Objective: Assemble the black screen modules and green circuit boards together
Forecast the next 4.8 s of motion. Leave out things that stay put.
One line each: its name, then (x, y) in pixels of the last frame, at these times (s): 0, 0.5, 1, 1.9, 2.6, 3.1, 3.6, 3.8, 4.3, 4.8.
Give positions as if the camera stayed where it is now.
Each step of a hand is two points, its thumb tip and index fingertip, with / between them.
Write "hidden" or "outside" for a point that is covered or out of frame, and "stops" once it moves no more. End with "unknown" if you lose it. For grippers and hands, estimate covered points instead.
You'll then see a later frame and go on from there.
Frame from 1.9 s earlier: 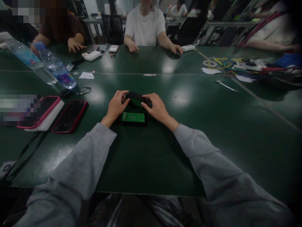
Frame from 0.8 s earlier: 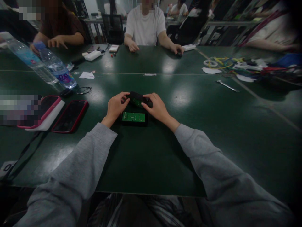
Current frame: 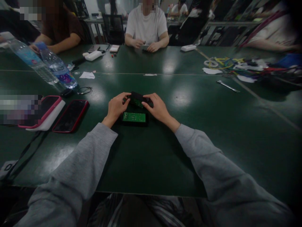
black plastic case: (139, 98) (139, 97) (140, 97) (141, 97) (155, 92) (155, 92) (158, 91) stops
right hand: (143, 103)/(143, 97) (142, 103)/(143, 97) (143, 102)/(144, 97) (145, 100)/(145, 96) (159, 94)/(160, 91) (155, 94)/(154, 90) (141, 106)/(139, 101) stops

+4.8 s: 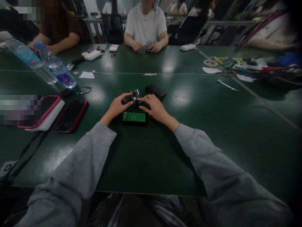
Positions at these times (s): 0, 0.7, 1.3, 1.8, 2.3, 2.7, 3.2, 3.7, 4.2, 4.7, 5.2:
green circuit board: (135, 98) (137, 98) (138, 98) (139, 97) (152, 93) stops
black plastic case: (135, 122) (135, 122) (135, 122) (135, 122) (135, 122) (135, 122) (142, 103) (139, 102) (138, 101) (144, 98) (144, 99)
green circuit board: (134, 117) (134, 117) (134, 117) (134, 117) (134, 117) (134, 117) (142, 100) (135, 104) (133, 104) (126, 100) (126, 100)
left hand: (132, 103)/(133, 94) (133, 101)/(134, 97) (132, 102)/(136, 98) (132, 101)/(135, 98) (132, 100)/(134, 97) (128, 95)/(131, 94) (128, 94)/(129, 92) (131, 101)/(129, 95) (128, 99)/(128, 99) (120, 96)/(121, 93) (121, 95)/(122, 92)
right hand: (140, 106)/(138, 99) (140, 109)/(137, 99) (140, 109)/(137, 99) (143, 105)/(139, 94) (152, 100)/(152, 91) (152, 99)/(150, 94) (146, 109)/(145, 98) (138, 112)/(139, 98) (140, 111)/(139, 98) (144, 107)/(145, 96) (163, 96)/(161, 87)

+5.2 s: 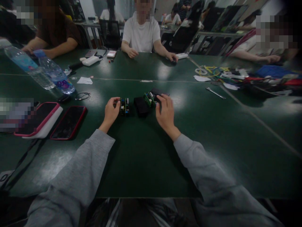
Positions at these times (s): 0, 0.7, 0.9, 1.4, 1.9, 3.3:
black plastic case: (158, 95) (158, 95) (158, 95) (158, 96) (162, 98) (298, 174)
left hand: (119, 102)/(120, 99) (132, 109)/(131, 104) (134, 112)/(132, 104) (138, 116)/(139, 105) (138, 116)/(138, 104) (138, 114)/(140, 108)
right hand: (158, 104)/(157, 96) (162, 107)/(163, 97) (162, 106)/(162, 100) (161, 105)/(161, 96) (164, 103)/(165, 97) (151, 112)/(148, 101)

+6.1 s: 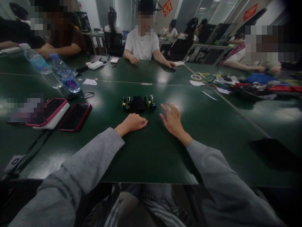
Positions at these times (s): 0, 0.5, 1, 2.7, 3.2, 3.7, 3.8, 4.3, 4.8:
black plastic case: (274, 153) (274, 153) (274, 153) hidden hidden hidden (168, 124) (128, 135) (128, 135)
green circuit board: (150, 102) (152, 102) (156, 101) hidden hidden hidden (168, 122) (127, 133) (127, 133)
left hand: (147, 121)/(139, 125) (147, 121)/(139, 125) (147, 121)/(139, 126) (147, 121)/(140, 126) (147, 121)/(140, 126) (148, 118)/(139, 123) (147, 116)/(138, 121) (145, 114)/(138, 120) (146, 114)/(137, 119)
right hand: (163, 113)/(164, 103) (153, 107)/(151, 103) (160, 102)/(160, 97) unknown

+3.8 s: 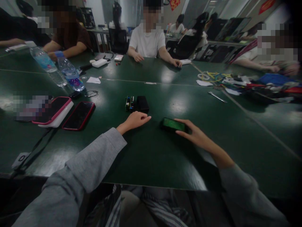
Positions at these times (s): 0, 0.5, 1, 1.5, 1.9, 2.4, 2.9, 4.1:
black plastic case: (174, 127) (131, 136) stops
green circuit board: (174, 124) (130, 134) stops
black plastic case: (143, 104) (143, 104) (148, 105) (154, 105) (154, 105) hidden hidden (274, 155)
green circuit board: (130, 103) (130, 103) (130, 103) (130, 103) (130, 103) (130, 103) (130, 103) (140, 104)
left hand: (151, 117)/(142, 123) (150, 115)/(142, 121) (150, 116)/(141, 120) (150, 116)/(141, 120) (150, 116)/(141, 120) (150, 116)/(140, 120) (150, 116)/(140, 120) (141, 107)/(131, 112)
right hand: (181, 132)/(179, 121) (149, 113)/(144, 105) (151, 111)/(153, 107) (158, 106)/(161, 102) (154, 112)/(153, 108) unknown

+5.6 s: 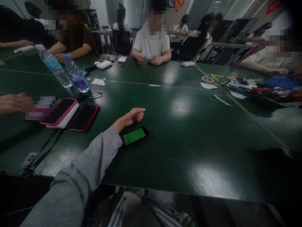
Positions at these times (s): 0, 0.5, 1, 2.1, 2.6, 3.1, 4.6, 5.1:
black plastic case: (283, 164) (256, 146) (244, 138) (151, 112) (150, 112) (149, 114) (147, 115) (146, 114)
green circuit board: hidden hidden (249, 134) (151, 109) (150, 111) (150, 111) (147, 113) hidden
left hand: (146, 110)/(135, 114) (146, 110)/(136, 115) (147, 110)/(136, 115) (147, 110)/(136, 115) (147, 109)/(136, 114) (144, 105)/(134, 112) (141, 104)/(143, 106) (141, 104)/(144, 107)

